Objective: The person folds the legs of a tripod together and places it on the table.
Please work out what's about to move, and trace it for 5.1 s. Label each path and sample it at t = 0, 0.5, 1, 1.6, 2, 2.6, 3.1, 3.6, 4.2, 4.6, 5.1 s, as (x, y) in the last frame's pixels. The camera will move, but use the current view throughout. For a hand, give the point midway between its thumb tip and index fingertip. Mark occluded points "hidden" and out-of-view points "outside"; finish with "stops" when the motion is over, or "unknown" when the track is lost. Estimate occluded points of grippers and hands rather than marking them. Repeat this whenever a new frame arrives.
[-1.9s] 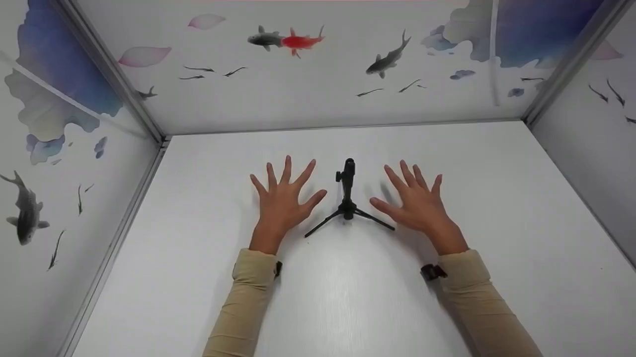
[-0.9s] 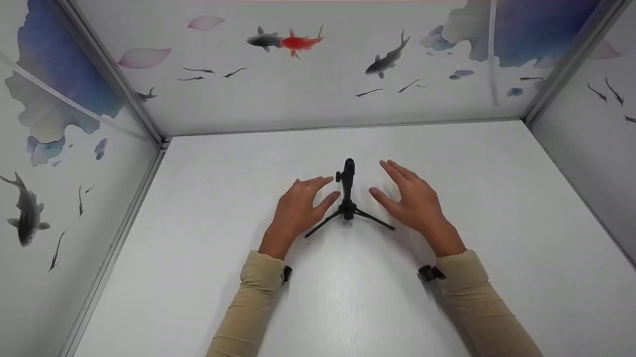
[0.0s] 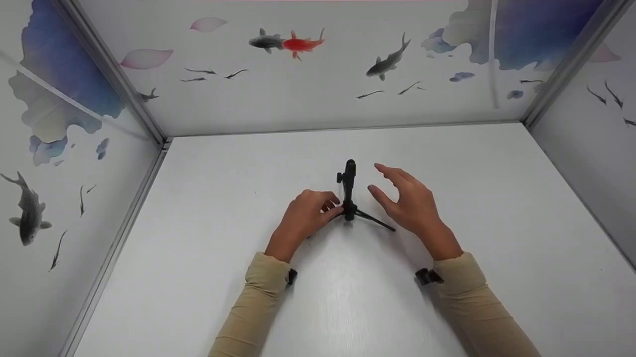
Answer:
right hand: (377, 180) (371, 181) (366, 182) (362, 183) (358, 181) (353, 181) stops

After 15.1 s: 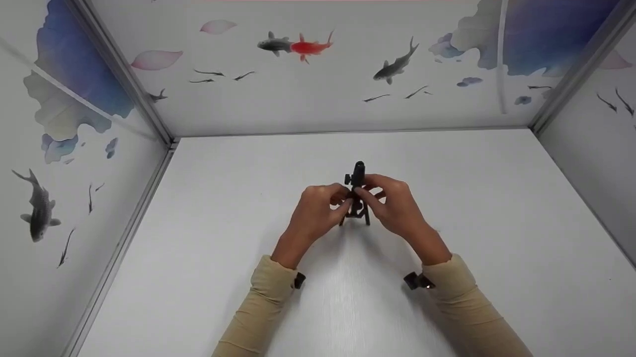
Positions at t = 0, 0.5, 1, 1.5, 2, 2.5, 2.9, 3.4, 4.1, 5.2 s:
left hand: (355, 199) (351, 210) (350, 213) (351, 214) (352, 215) (349, 220) (348, 218) (350, 219) (351, 219) (354, 211)
right hand: (359, 188) (359, 189) (370, 201) (361, 212) (361, 211) (362, 214) (361, 214) (362, 214) (360, 215) (364, 224)

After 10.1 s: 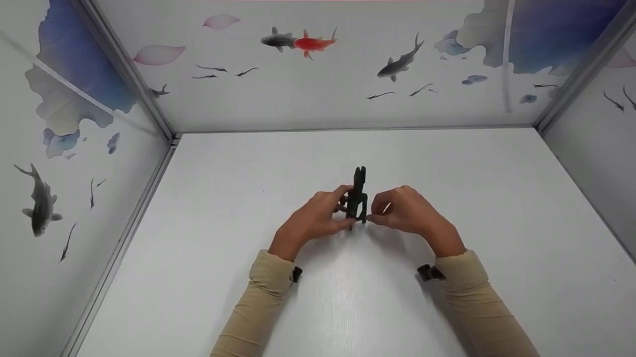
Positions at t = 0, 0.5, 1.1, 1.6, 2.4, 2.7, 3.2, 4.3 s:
right hand: (375, 220) (370, 218) (368, 218) (365, 216) (363, 216) (362, 216) (361, 216) (372, 214)

